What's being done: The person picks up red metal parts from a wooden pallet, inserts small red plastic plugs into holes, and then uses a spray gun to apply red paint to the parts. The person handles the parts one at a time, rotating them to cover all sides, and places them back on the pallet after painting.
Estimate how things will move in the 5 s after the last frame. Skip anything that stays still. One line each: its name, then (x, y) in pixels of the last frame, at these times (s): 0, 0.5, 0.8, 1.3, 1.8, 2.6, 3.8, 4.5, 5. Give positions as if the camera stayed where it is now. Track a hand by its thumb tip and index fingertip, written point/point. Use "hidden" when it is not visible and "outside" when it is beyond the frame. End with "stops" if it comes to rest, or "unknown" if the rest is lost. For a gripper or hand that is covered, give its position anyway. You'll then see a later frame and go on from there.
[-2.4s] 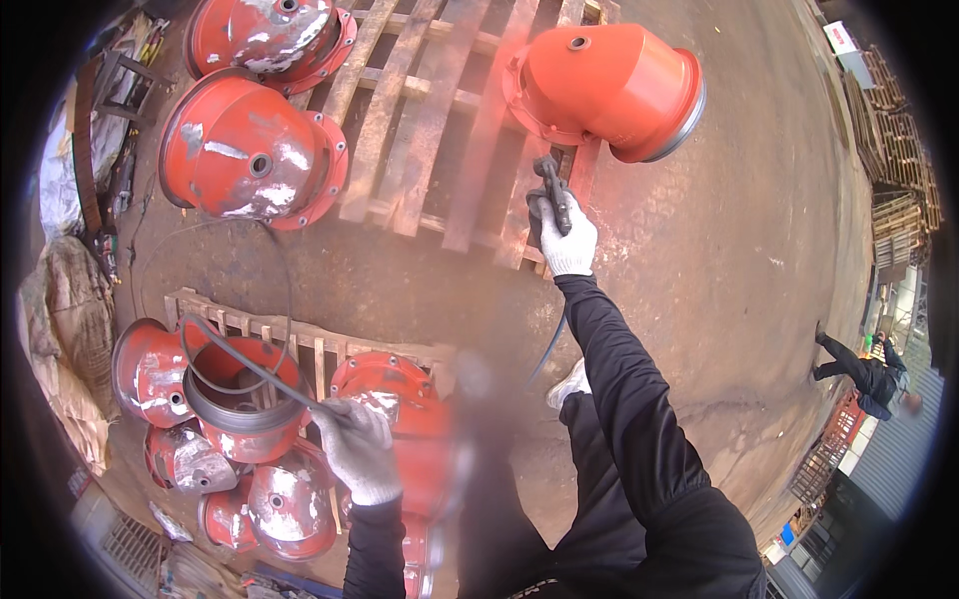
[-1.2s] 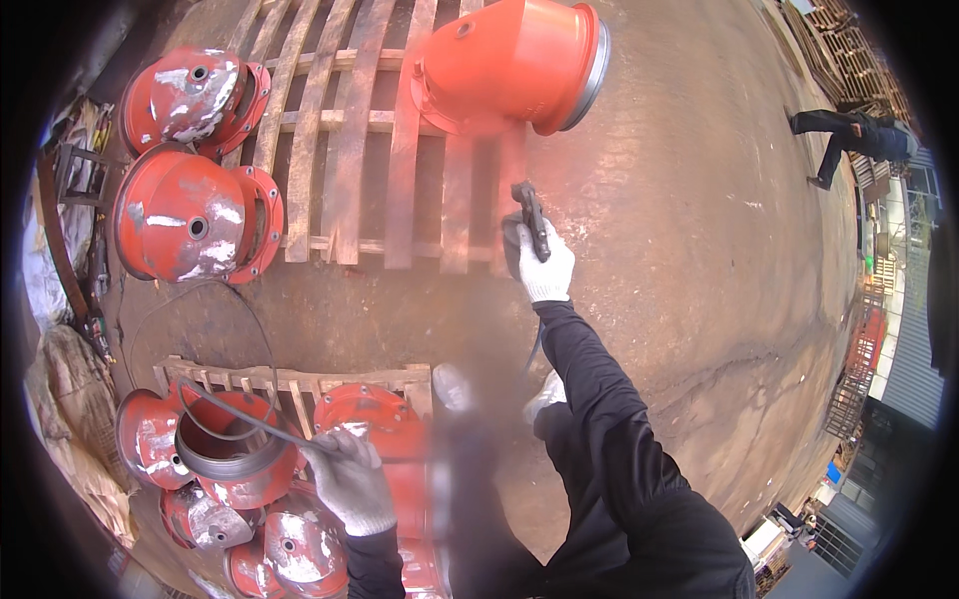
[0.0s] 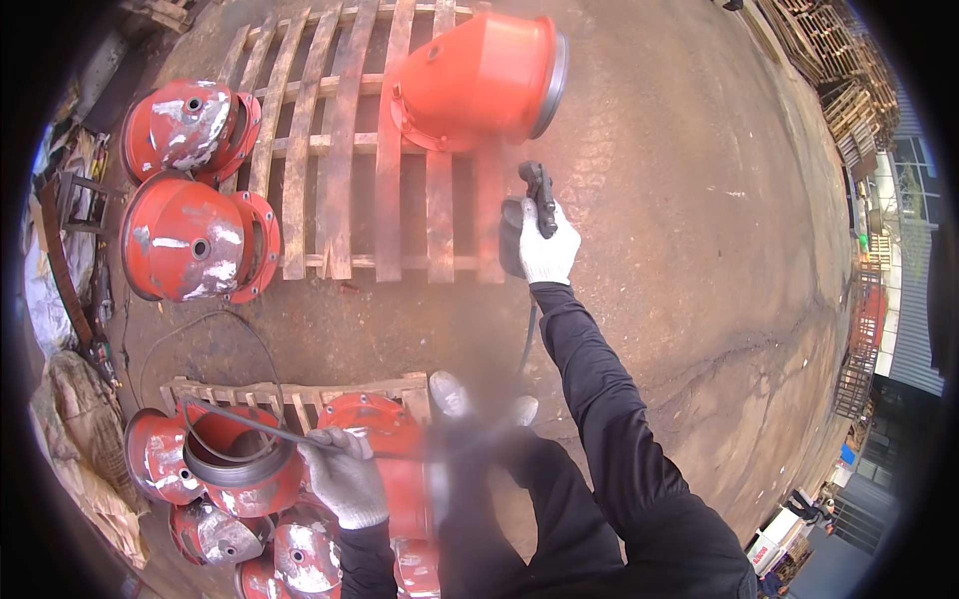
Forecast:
dark gray spray gun with paint cup: (532, 207) (513, 215) (506, 216) (502, 221) (462, 228) (506, 166) (550, 132) (552, 123) (746, 189)
black and blue air hose: (307, 440) (315, 434) (333, 432) (363, 440) (336, 465) (295, 488) (171, 416) (176, 433) outside
left hand: (298, 443)/(323, 439) (308, 437)/(333, 431) (320, 434)/(345, 431) (341, 439)/(366, 432) (329, 468)/(349, 458) (281, 490)/(307, 485) (161, 423)/(180, 407) (156, 444)/(170, 416) unknown
right hand: (527, 202)/(536, 197) (509, 213)/(518, 201) (503, 212)/(508, 206) (499, 222)/(503, 211) (461, 232)/(466, 226) (503, 171)/(508, 151) (547, 116)/(556, 121) (546, 117)/(557, 112) (760, 179)/(746, 182)

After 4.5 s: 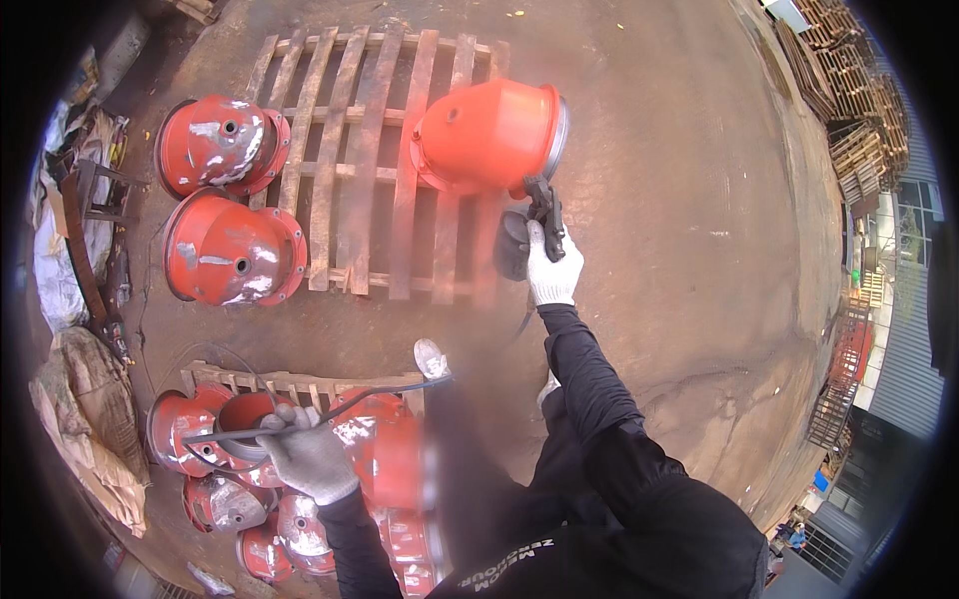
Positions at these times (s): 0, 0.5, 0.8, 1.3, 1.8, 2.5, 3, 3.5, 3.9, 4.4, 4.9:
dark gray spray gun with paint cup: (536, 225) (687, 275) (768, 240) (779, 92) outside outside outside outside (498, 9) (504, 20) (489, 13)
black and blue air hose: (276, 431) (479, 572) outside (861, 374) outside outside outside outside outside outside outside
left hand: (258, 439)/(272, 421) (452, 595)/(482, 566) outside unknown
right hand: (532, 223)/(542, 213) (703, 267)/(691, 267) (786, 228)/(771, 220) (797, 77)/(781, 71) outside outside outside outside (502, 6)/(490, 12) (514, 19)/(504, 25) (496, 11)/(487, 17)

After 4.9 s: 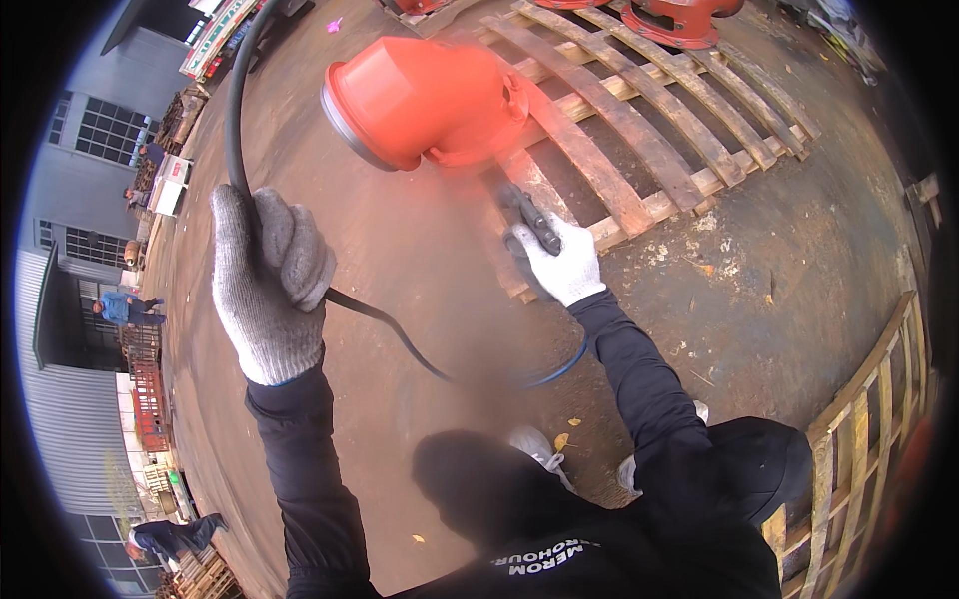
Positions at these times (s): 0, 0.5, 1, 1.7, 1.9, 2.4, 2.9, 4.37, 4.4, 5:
dark gray spray gun with paint cup: (529, 225) (578, 180) (617, 85) outside outside (512, 21) outside (539, 5) (540, 6) (491, 0)
black and blue air hose: (253, 232) (275, 44) hidden hidden hidden hidden hidden hidden hidden hidden
left hand: (221, 190)/(266, 251) (234, 21)/(283, 85) unknown
right hand: (517, 230)/(529, 217) (565, 177)/(573, 171) (613, 86)/(618, 84) outside outside (513, 17)/(516, 26) outside outside/(532, 9) outside/(533, 10) outside/(487, 6)

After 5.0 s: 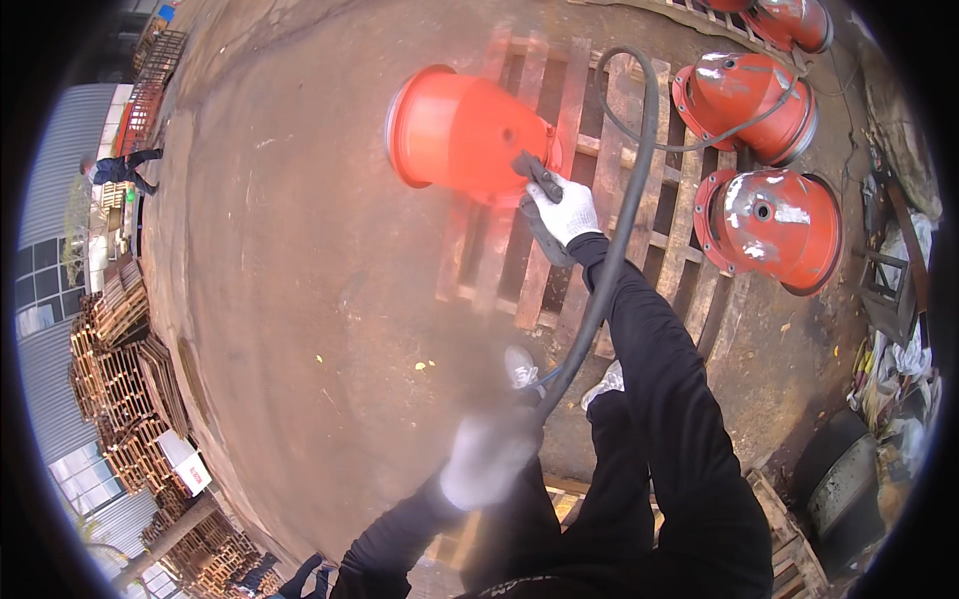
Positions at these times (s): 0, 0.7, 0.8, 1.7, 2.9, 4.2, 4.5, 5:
dark gray spray gun with paint cup: (538, 187) (649, 327) (679, 348) outside (248, 104) (575, 0) (582, 12) (577, 20)
black and blue air hose: (539, 413) (622, 448) (624, 444) hidden hidden outside outside outside
left hand: (527, 435)/(535, 433) (622, 511)/(613, 491) (627, 522)/(625, 503) unknown
right hand: (533, 194)/(536, 180) (664, 320)/(669, 309) (699, 341)/(702, 331) outside (254, 122)/(293, 115) (573, 5)/(582, 31) (572, 16)/(578, 37) (559, 23)/(559, 37)

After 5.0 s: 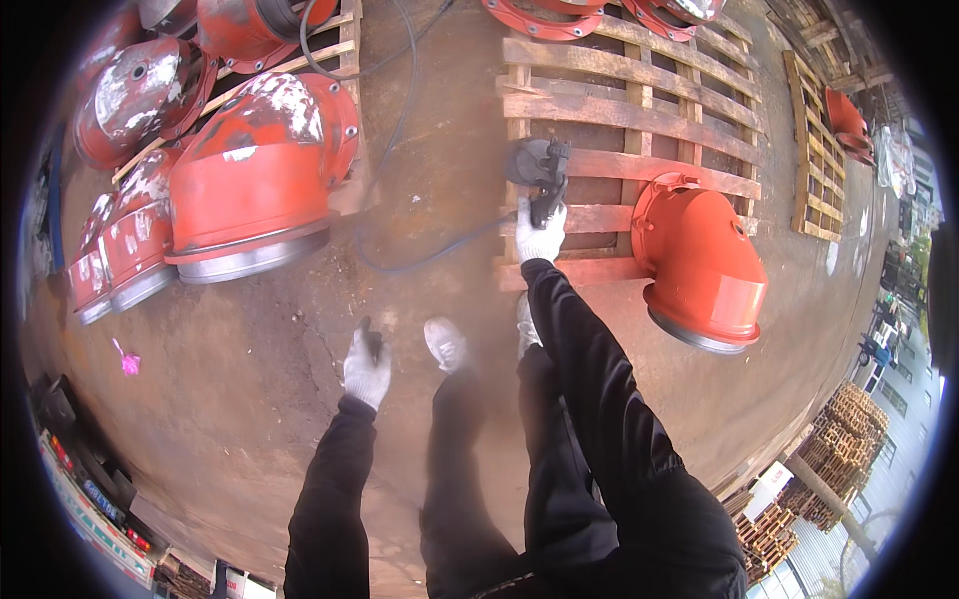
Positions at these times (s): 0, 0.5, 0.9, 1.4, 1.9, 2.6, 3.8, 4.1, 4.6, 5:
small red plastic plug: hidden hidden hidden hidden hidden (738, 185) (691, 175) (751, 221) (756, 244) (752, 229)
small red plastic plug: hidden hidden hidden hidden hidden hidden (573, 235) (624, 171) (730, 216) (752, 221)
left hand: (383, 347)/(364, 321) (372, 405)/(362, 387) (400, 401)/(388, 379) (442, 393)/(430, 369) (606, 366)/(597, 344) (620, 249)/(625, 226) (626, 228)/(626, 219) (682, 179)/(688, 170) (782, 230)/(783, 223) (782, 230)/(786, 211)
right hand: (521, 199)/(548, 196) (508, 202)/(541, 194) (535, 295)/(566, 282) (616, 402)/(630, 379) (786, 315)/(794, 297) (746, 202)/(740, 185) (701, 179)/(697, 172) (757, 219)/(754, 220) (766, 242)/(761, 249) (765, 256)/(762, 260)

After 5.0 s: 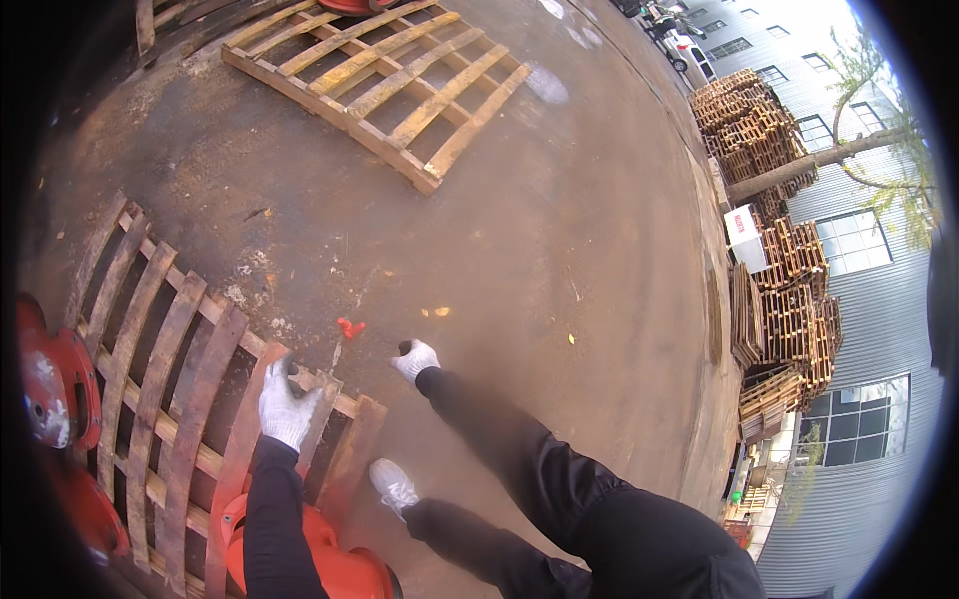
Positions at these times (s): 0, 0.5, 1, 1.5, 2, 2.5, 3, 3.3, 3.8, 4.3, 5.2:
small red plastic plug: (357, 329) (377, 328) stops
small red plastic plug: (345, 325) (355, 297) stops
small red plastic plug: hidden hidden (249, 487) (253, 489) (341, 357) (324, 321) stops
small red plastic plug: hidden hidden hidden (242, 546) (189, 504) (330, 360) (362, 379) stops
small red plastic plug: hidden hidden hidden hidden hidden hidden (294, 502) (298, 504) (338, 354) (337, 331) (337, 331)
small red plastic plug: hidden hidden hidden hidden hidden hidden hidden hidden hidden (336, 535) (327, 297)
left hand: (315, 394)/(292, 357) (184, 582)/(167, 567) (246, 574)/(229, 561) (241, 555)/(234, 548) (193, 515)/(184, 507) (319, 393)/(300, 355) outside outside outside outside outside
right hand: (388, 361)/(403, 347) (312, 471)/(299, 463) (265, 486)/(252, 490) (264, 483)/(256, 481) (349, 357)/(367, 341) (326, 493)/(309, 483) (314, 508)/(294, 499) (306, 503)/(297, 495) (342, 470)/(336, 443) (340, 536)/(334, 533) (327, 464)/(321, 445)

